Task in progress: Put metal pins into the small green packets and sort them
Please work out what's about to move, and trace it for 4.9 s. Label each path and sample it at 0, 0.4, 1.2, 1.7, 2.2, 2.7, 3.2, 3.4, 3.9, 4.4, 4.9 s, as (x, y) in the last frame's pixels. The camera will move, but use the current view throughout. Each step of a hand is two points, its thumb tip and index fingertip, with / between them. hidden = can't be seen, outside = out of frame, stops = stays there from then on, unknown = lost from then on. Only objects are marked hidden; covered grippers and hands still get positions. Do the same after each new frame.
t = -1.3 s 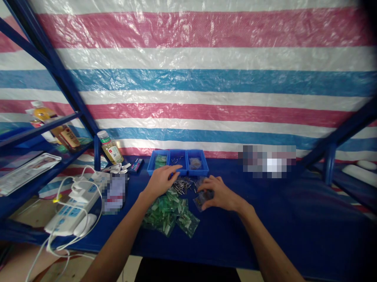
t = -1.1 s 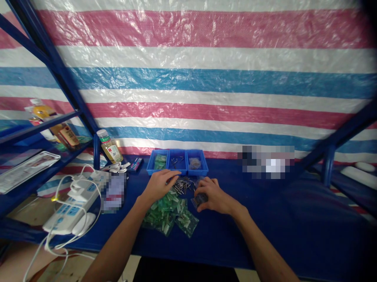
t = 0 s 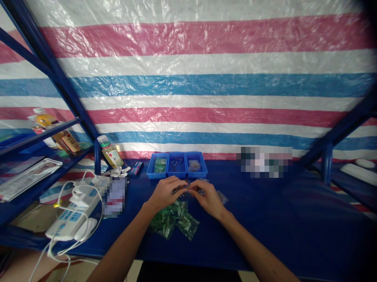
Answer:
left hand: (186, 191)/(187, 187) (185, 190)/(186, 190) (186, 191)/(187, 190) (186, 191)/(187, 192) (186, 191)/(187, 191) (185, 189)/(184, 189) (183, 187)/(189, 184) (181, 187)/(190, 184) (181, 187)/(189, 184) (180, 186)/(188, 185) (182, 190)/(186, 189)

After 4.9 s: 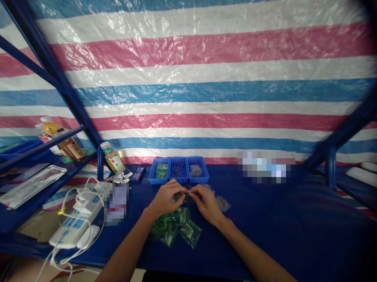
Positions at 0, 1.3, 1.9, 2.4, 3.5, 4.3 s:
small green packet: (190, 233) (190, 233) (190, 233) (190, 233) (189, 232) (187, 199)
left hand: (183, 195)/(188, 194) (186, 194)/(184, 196) (184, 192)/(190, 189) (188, 196)/(188, 197) (178, 190)/(179, 190) (187, 200)/(190, 190)
right hand: (191, 194)/(190, 197) (192, 193)/(191, 188) (195, 193)/(189, 193) (191, 194)/(190, 197) (191, 242)/(194, 223) (191, 206)/(194, 209)

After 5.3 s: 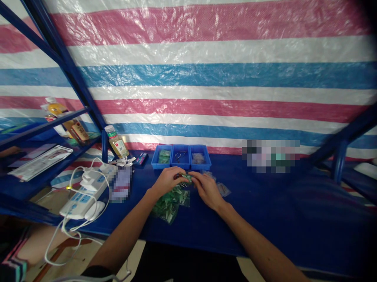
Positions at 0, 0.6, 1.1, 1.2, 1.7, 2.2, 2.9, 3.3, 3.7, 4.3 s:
left hand: (188, 180)/(185, 177) (186, 176)/(185, 175) (186, 178)/(189, 174) (187, 178)/(187, 175) (188, 177)/(185, 171) (182, 172)/(189, 169) (182, 172)/(189, 172) (186, 176)/(187, 173) stops
right hand: (193, 179)/(187, 175) (197, 179)/(190, 174) (194, 178)/(189, 177) (194, 178)/(189, 177) (194, 176)/(194, 171) (199, 177)/(192, 171) (197, 176)/(193, 175) stops

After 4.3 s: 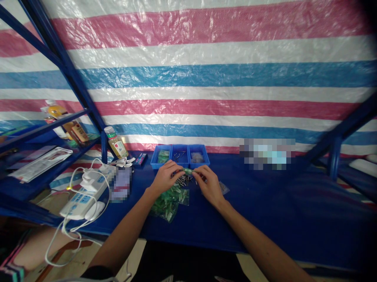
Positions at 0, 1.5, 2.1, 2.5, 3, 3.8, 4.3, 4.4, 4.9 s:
small green packet: (188, 172) (162, 155) stops
left hand: (184, 174)/(184, 173) (160, 158)/(162, 153) (166, 158)/(170, 156) (181, 174)/(185, 173) (181, 173)/(185, 173) (187, 182)/(188, 180) stops
right hand: (194, 174)/(192, 175) (192, 174)/(190, 176) (191, 182)/(186, 182) (190, 183)/(188, 184) (191, 182)/(189, 185) (189, 181)/(188, 182) stops

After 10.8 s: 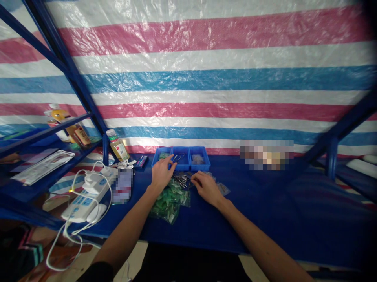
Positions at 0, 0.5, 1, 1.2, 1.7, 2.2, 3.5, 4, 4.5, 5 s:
left hand: (176, 165)/(175, 158) (184, 177)/(186, 174) (188, 184)/(188, 185) (188, 184)/(188, 185) (187, 183)/(187, 184) (187, 183)/(188, 184) (186, 182)/(187, 183) stops

